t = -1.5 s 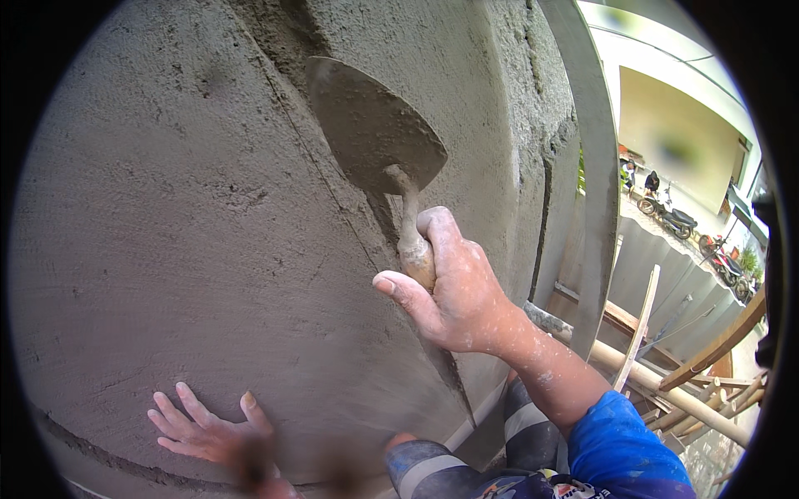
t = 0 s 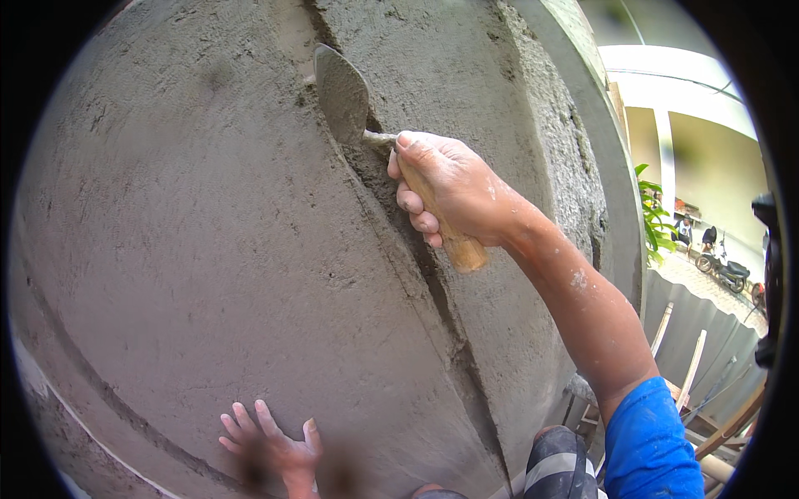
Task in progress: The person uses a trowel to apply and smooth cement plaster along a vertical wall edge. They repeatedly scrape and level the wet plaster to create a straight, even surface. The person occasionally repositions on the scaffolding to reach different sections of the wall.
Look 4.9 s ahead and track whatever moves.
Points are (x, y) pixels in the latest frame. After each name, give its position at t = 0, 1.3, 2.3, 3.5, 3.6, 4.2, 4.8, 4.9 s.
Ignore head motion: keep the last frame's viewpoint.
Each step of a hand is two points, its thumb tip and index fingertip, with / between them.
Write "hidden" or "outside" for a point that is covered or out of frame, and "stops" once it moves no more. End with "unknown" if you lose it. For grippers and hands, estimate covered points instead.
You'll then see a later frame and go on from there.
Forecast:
pointed steel trowel with wooden handle: (348, 110) (353, 136) (363, 160) (371, 171) (373, 178) (374, 183) (388, 181) (381, 177)
right hand: (405, 138)/(401, 184) (405, 167)/(415, 216) (413, 196)/(424, 240) (424, 193)/(442, 231) (427, 200)/(445, 237) (423, 224)/(435, 262) (441, 219)/(450, 260) (432, 216)/(442, 256)

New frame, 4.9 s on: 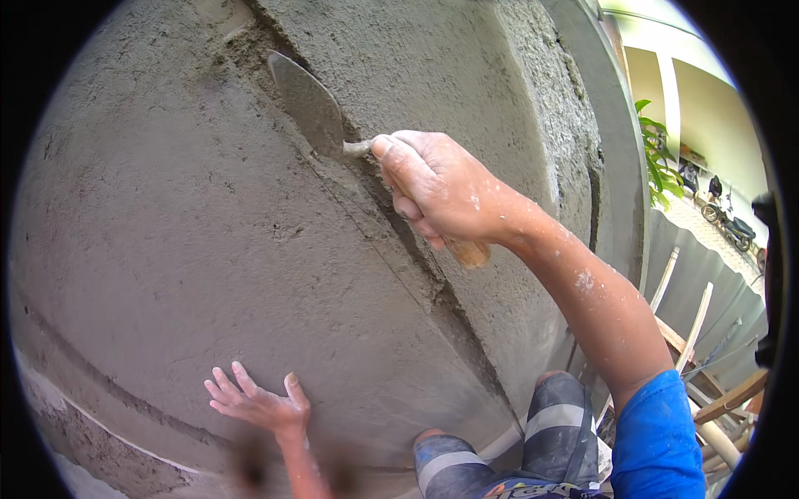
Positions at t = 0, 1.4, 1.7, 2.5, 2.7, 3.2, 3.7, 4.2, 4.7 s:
pointed steel trowel with wooden handle: (315, 115) (370, 161) (408, 240) (406, 241) (397, 213) (401, 247) (401, 243) (427, 236) (424, 278)
right hand: (376, 147)/(399, 190) (420, 227)/(432, 240) (445, 261)/(459, 272) (438, 271)/(447, 274) (438, 269)/(445, 278) (439, 283)/(447, 284) (434, 274)/(445, 276) (441, 290)/(451, 292) (451, 312)/(461, 307)

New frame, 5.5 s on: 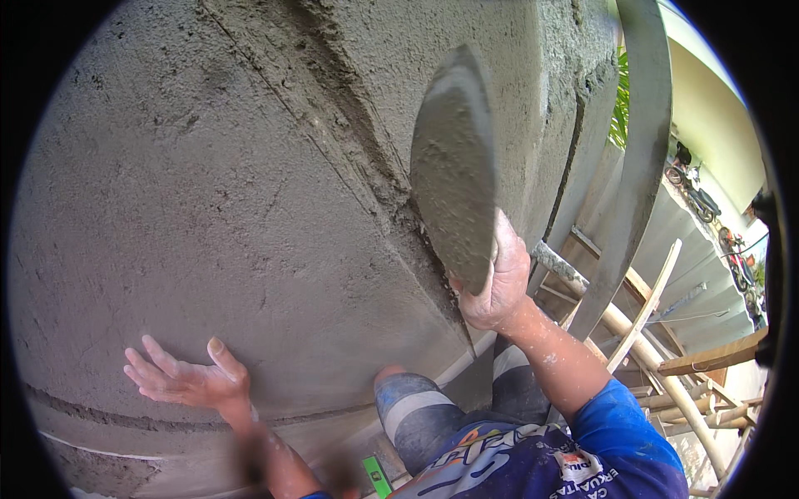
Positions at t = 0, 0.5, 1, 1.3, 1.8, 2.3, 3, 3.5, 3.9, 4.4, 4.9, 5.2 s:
pointed steel trowel with wooden handle: (454, 181) (376, 193) (457, 125) (448, 87) (339, 27) outside (278, 14) outside (316, 88) (306, 69) (370, 159) (338, 94)
right hand: (435, 248)/(444, 232) (421, 227)/(434, 220) (426, 188)/(429, 197) (414, 171)/(419, 177) (406, 107)/(410, 119) outside/(359, 31) (346, 32)/(376, 76) (339, 33)/(362, 88) (385, 125)/(407, 137) (373, 116)/(401, 132) (415, 188)/(434, 186) (400, 144)/(409, 160)

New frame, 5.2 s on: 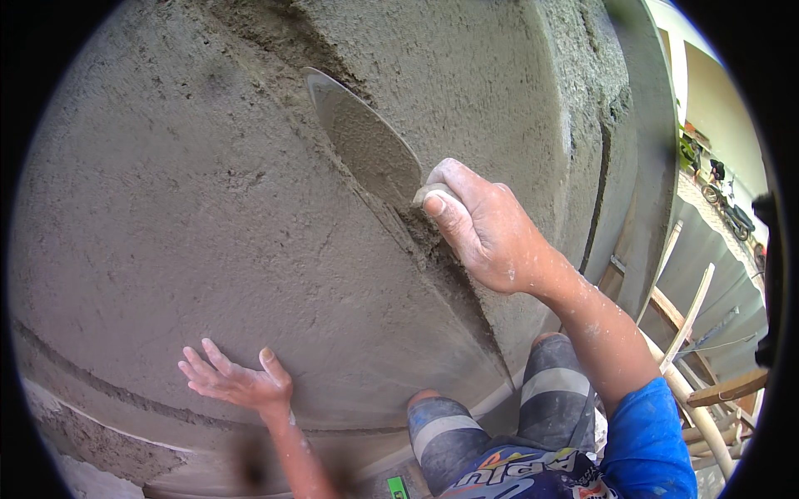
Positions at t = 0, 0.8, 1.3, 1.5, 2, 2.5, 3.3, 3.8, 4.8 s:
pointed steel trowel with wooden handle: (377, 152) (378, 161) (407, 174) (406, 206) (440, 259) (427, 240) (438, 257) (439, 285) (441, 268)
right hand: (428, 198)/(438, 207) (421, 213)/(433, 215) (449, 232)/(455, 223) (443, 246)/(451, 241) (470, 288)/(481, 277) (455, 273)/(465, 268) (459, 291)/(474, 282) (464, 308)/(480, 301) (467, 299)/(480, 288)

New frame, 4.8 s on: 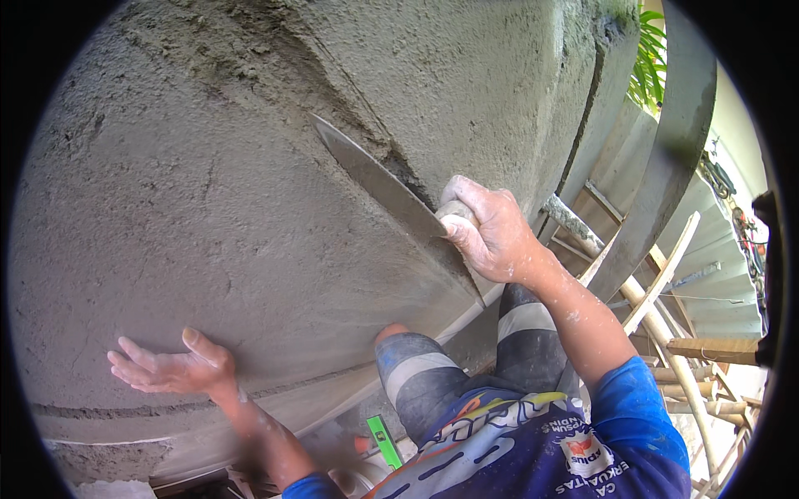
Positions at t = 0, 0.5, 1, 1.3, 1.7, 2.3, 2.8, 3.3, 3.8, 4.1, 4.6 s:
pointed steel trowel with wooden handle: (392, 192) (397, 199) (373, 191) (414, 191) (358, 55) (315, 67) (326, 66) (353, 83) (437, 193) (419, 237) (413, 338)
right hand: (429, 232)/(446, 216) (432, 232)/(447, 220) (430, 232)/(448, 221) (460, 243)/(477, 229) (474, 136)/(477, 118) (432, 115)/(470, 121) (444, 103)/(486, 119) (448, 118)/(490, 133) (493, 243)/(514, 234) (479, 264)/(503, 252) (491, 409)/(545, 388)

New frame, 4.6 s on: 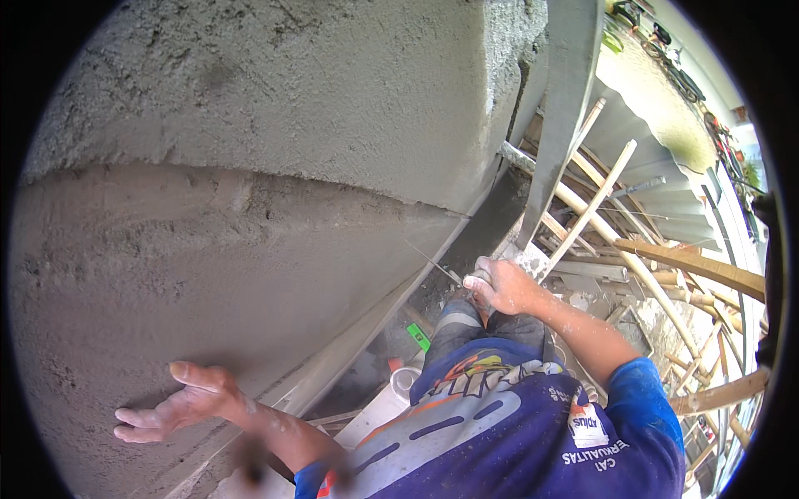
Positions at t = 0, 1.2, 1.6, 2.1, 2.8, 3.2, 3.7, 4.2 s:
pointed steel trowel with wooden handle: (446, 271) (390, 256) (425, 229) (416, 237) (425, 233) (416, 231) (420, 231) (409, 238)
left hand: (172, 367)/(116, 409) (170, 359)/(117, 406) (172, 354)/(118, 407) (170, 353)/(115, 403) (405, 359)/(367, 333) (478, 374)/(455, 349) (481, 384)/(459, 353) (481, 388)/(459, 355)
right hand: (467, 283)/(485, 277) (432, 255)/(450, 244) (444, 238)/(467, 230) (446, 238)/(469, 235) (448, 237)/(468, 233) (443, 236)/(461, 232) stops

